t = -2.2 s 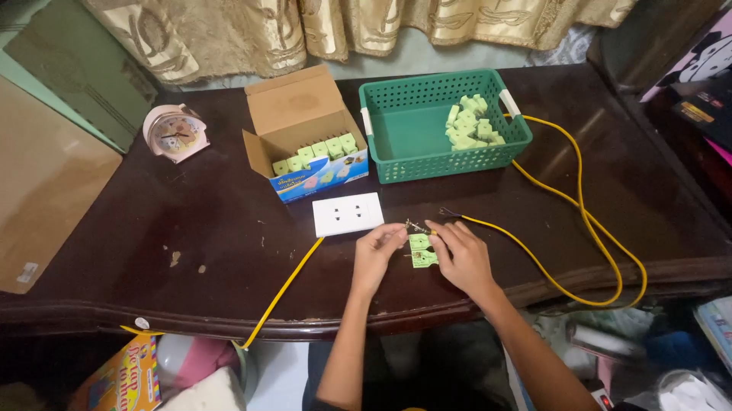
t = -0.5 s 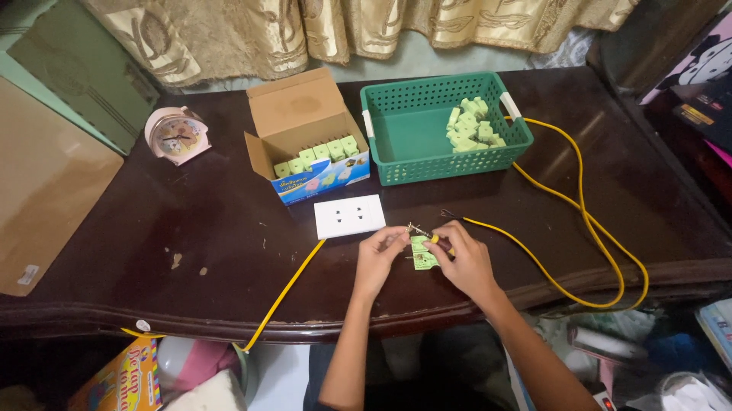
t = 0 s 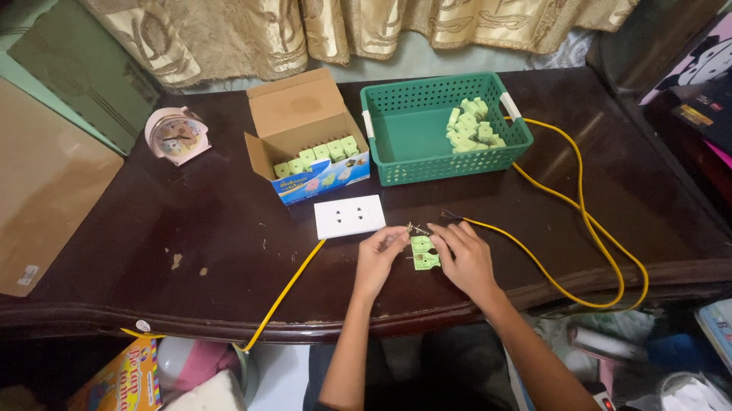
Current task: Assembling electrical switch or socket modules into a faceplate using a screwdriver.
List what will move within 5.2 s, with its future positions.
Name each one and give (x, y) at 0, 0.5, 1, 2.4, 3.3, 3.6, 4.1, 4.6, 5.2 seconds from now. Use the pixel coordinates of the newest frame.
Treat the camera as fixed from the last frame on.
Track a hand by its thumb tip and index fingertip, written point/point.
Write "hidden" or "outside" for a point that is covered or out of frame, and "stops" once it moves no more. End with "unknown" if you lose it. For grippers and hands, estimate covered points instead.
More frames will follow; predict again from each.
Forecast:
red and yellow screwdriver: (432, 234) (438, 243) (438, 236) (440, 244) (442, 244) (443, 244) (456, 234) (466, 230) (468, 230)
small metal plug prong: (411, 227) (412, 229) (410, 228) (411, 228) (410, 229) (410, 229) (410, 240) (418, 262) (415, 256)
left hand: (409, 237)/(410, 229) (411, 240)/(412, 232) (409, 238)/(410, 229) (410, 239)/(411, 231) (410, 240)/(410, 232) (409, 239)/(410, 231) (409, 246)/(410, 238) (415, 267)/(421, 266) (407, 267)/(415, 269)
right hand: (432, 236)/(429, 230) (429, 245)/(438, 237) (429, 238)/(429, 228) (428, 247)/(436, 233) (427, 247)/(436, 232) (427, 248)/(436, 236) (434, 235)/(447, 227) (445, 228)/(456, 223) (445, 228)/(455, 225)

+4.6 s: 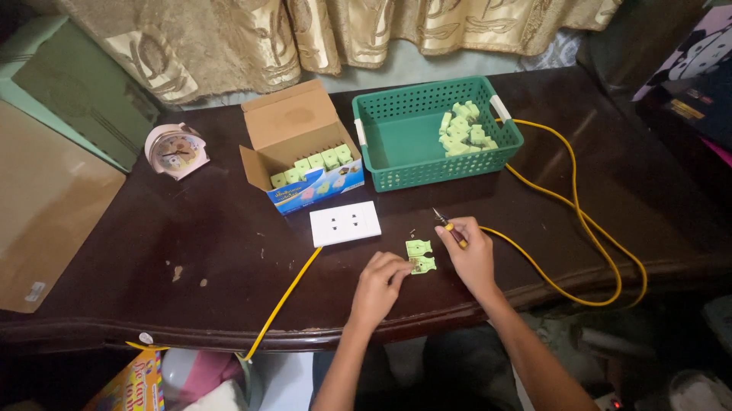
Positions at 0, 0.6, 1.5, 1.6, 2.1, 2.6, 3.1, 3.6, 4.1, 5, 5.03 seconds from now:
light green plug body: (423, 265) (424, 262) (420, 262) (419, 262) (413, 261) (413, 261) (417, 263) (412, 261) (419, 266) (409, 237) (408, 236)
left hand: (410, 270)/(416, 269) (402, 270)/(411, 272) (413, 272)/(410, 270) (413, 271)/(410, 269) (410, 273)/(406, 253) (411, 273)/(404, 249) (389, 256)/(391, 241) (399, 250)/(402, 239) (416, 248)/(415, 241) (405, 242)/(400, 246) (406, 241)/(401, 245)
right hand: (439, 230)/(450, 225) (439, 231)/(449, 227) (438, 235)/(450, 225) (438, 237)/(449, 227) (416, 250)/(417, 240) (418, 264)/(418, 257) (415, 271)/(410, 261) (411, 270)/(417, 268) (432, 276)/(422, 261) (408, 240)/(406, 228) (408, 241)/(406, 228)

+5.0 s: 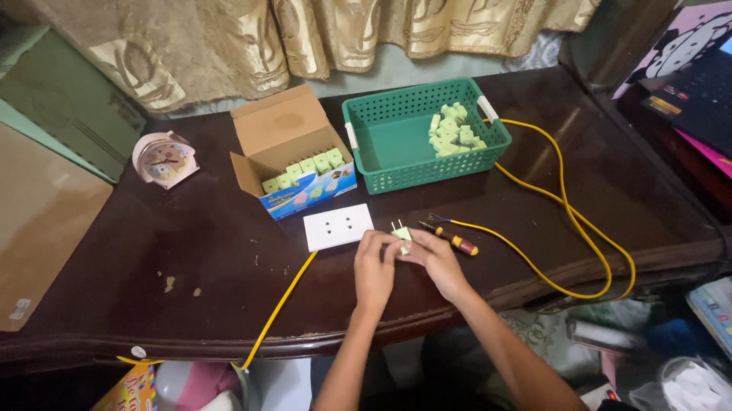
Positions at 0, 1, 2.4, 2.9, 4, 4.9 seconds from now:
red and yellow screwdriver: (451, 237) (451, 237) (443, 230) (433, 255) (433, 250) (445, 225)
left hand: (401, 242)/(396, 246) (415, 247)/(411, 236) (403, 245)/(386, 223) (404, 247)/(401, 230) (392, 238)/(394, 231) (396, 241)/(393, 230)
right hand: (403, 242)/(400, 229) (416, 239)/(412, 225) (444, 239)/(446, 234) (426, 259)/(430, 253) (430, 254)/(434, 246) (442, 231)/(449, 226)

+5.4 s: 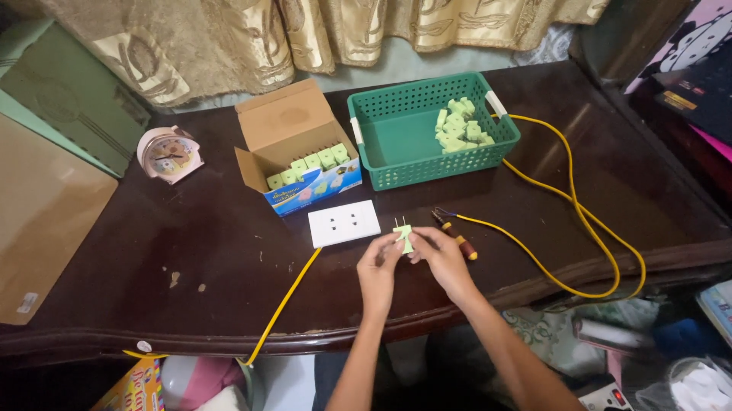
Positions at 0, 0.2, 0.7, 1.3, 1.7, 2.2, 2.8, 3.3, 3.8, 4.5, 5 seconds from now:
red and yellow screwdriver: (456, 235) (456, 235) (456, 235) (456, 235) (456, 235) (456, 235) (449, 230) (408, 250) (402, 248) (407, 253) (400, 247)
light green plug body: (403, 237) (403, 231) (388, 230) stops
left hand: (403, 243)/(399, 230) (406, 244)/(402, 231) (392, 241)/(382, 227) (384, 240)/(380, 227) (385, 240)/(380, 228) (385, 240)/(382, 229) (375, 241)/(378, 228) (376, 241)/(377, 229) stops
right hand: (411, 235)/(407, 230) (409, 236)/(407, 231) (395, 259)/(392, 233) (417, 235)/(422, 234) (402, 239)/(406, 237) (395, 239)/(398, 236) (443, 240)/(458, 224) (405, 257)/(409, 246) (406, 243)/(407, 246) (402, 259)/(410, 247) (410, 242)/(410, 246)

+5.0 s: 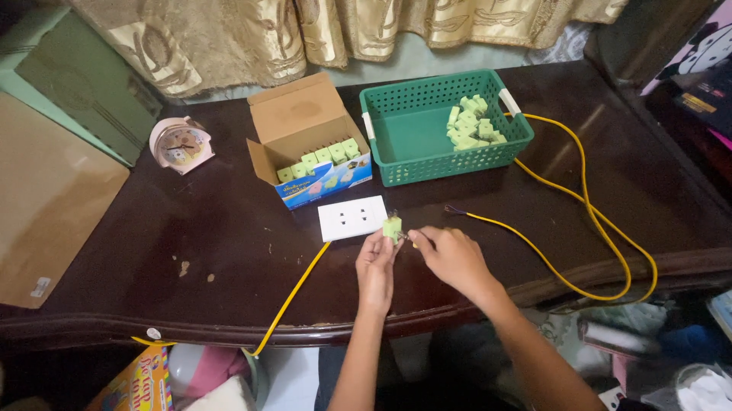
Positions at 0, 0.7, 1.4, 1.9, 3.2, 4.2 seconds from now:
red and yellow screwdriver: (413, 239) (425, 243) (421, 244) (425, 247) (428, 261) (417, 254)
left hand: (389, 236)/(390, 224) (397, 241)/(394, 224) stops
right hand: (418, 236)/(417, 241) (411, 251)/(425, 238) (410, 245)/(421, 239) (421, 235)/(428, 260) (415, 233)/(417, 259) (414, 240)/(412, 266)

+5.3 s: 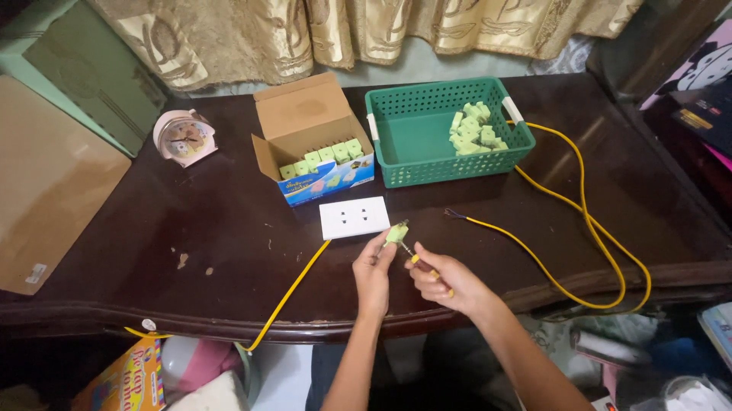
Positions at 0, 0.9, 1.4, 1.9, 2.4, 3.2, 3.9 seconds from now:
red and yellow screwdriver: (424, 267) (444, 233) (445, 232) (443, 231) (445, 228) (433, 236) (423, 239)
light green plug body: (397, 234) hidden hidden (287, 174) stops
light green two-pin plug: hidden hidden hidden hidden (427, 145) (416, 261) (414, 262)
left hand: (393, 245)/(390, 228) (293, 157)/(290, 158) (300, 149)/(300, 147) (400, 162)/(401, 159) (425, 157)/(425, 121) (415, 279)/(410, 250) (414, 276)/(409, 257)
right hand: (414, 237)/(430, 274) (443, 232)/(433, 236) (443, 231)/(433, 236) (443, 230)/(434, 236) (445, 229)/(436, 226) (433, 229)/(439, 217) (420, 240)/(419, 230)

